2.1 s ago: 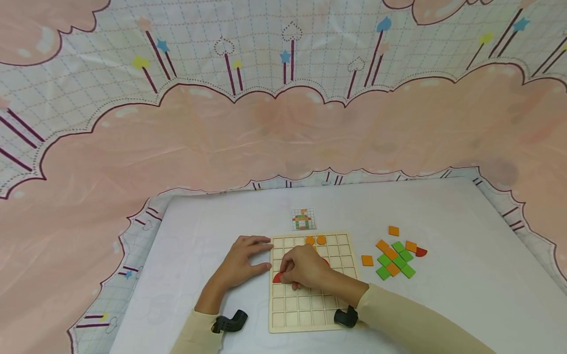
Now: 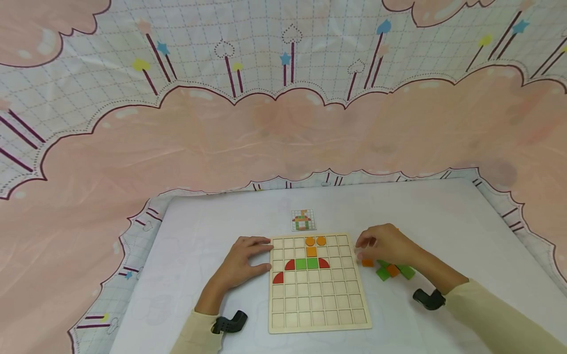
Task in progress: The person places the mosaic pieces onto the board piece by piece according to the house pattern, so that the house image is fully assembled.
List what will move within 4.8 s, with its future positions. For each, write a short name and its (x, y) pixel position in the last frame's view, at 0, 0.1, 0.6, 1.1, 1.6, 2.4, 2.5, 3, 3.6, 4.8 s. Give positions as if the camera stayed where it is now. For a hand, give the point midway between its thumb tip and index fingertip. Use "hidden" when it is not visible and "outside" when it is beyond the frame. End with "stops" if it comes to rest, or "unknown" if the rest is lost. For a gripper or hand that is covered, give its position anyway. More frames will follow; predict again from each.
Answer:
orange square tile: (367, 263) (367, 263) (366, 261) (366, 261) (364, 260) (339, 257) (334, 258) (314, 265) (300, 272) (290, 277)
right hand: (348, 253) (353, 254) (360, 261) (360, 262) (357, 259) (331, 254) (327, 255) (308, 263) (293, 270) (284, 274)

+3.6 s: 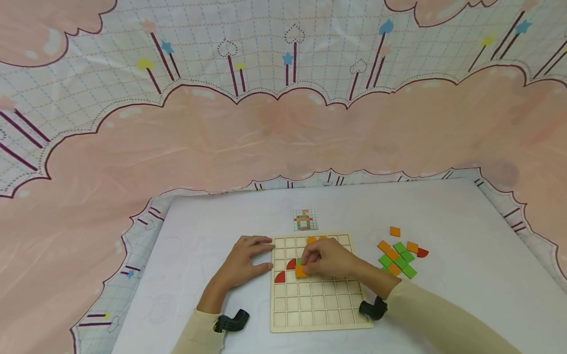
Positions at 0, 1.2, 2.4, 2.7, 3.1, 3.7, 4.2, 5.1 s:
right hand: (295, 269) (286, 274) (288, 276) (291, 275) (303, 264) (330, 247) (360, 230) (385, 231)

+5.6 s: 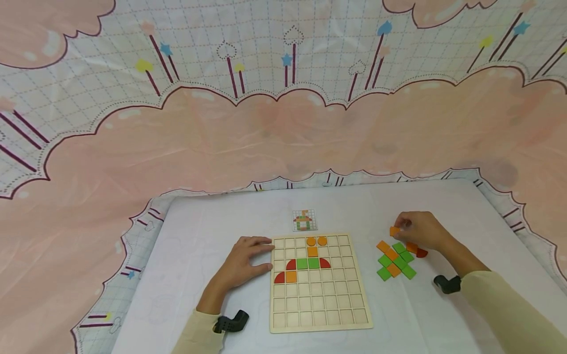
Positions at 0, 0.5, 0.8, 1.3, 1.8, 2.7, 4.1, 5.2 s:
orange square tile: (394, 231) (390, 231) (379, 232) (356, 241) (340, 247) (311, 271) (303, 276) (303, 276)
right hand: (386, 233) (382, 229) (371, 230) (349, 237) (331, 245) (302, 267) (296, 276) (327, 252)

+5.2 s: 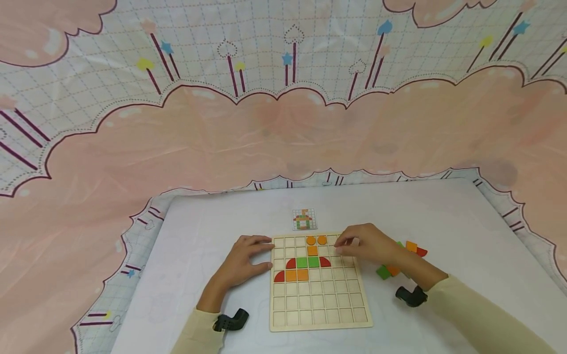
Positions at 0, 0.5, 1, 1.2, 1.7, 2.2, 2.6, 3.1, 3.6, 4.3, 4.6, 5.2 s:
orange square tile: hidden hidden (382, 245) (382, 246) (383, 246) (385, 249) (361, 251) (324, 267) (315, 274) stops
right hand: (327, 251) (356, 244) (367, 243) (369, 245) (371, 245) (374, 247) (352, 249) (317, 264) (306, 271) (307, 273) (310, 272) (345, 258)

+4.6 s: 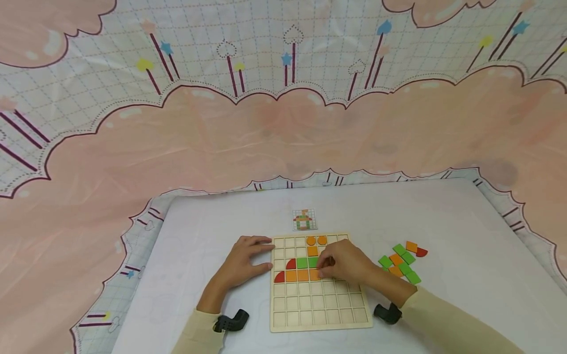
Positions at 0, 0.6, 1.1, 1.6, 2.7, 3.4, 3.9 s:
orange square tile: (411, 247) (411, 247) (410, 246) (410, 245) (369, 246) (327, 272) (327, 274)
right hand: (310, 272) (345, 258) (376, 248) (397, 245) (359, 245) (319, 269) (317, 272)

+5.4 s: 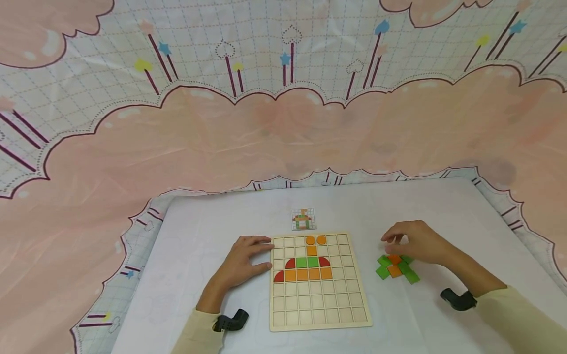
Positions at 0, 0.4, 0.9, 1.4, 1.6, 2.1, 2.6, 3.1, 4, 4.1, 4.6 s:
red quarter-circle tile: hidden (419, 252) (418, 251) (414, 250) (414, 249) (411, 243) (374, 249) (347, 261) (336, 272) stops
right hand: (375, 246) (405, 246) (409, 249) (404, 251) (405, 251) (397, 247) (365, 250) (338, 261) (327, 272) stops

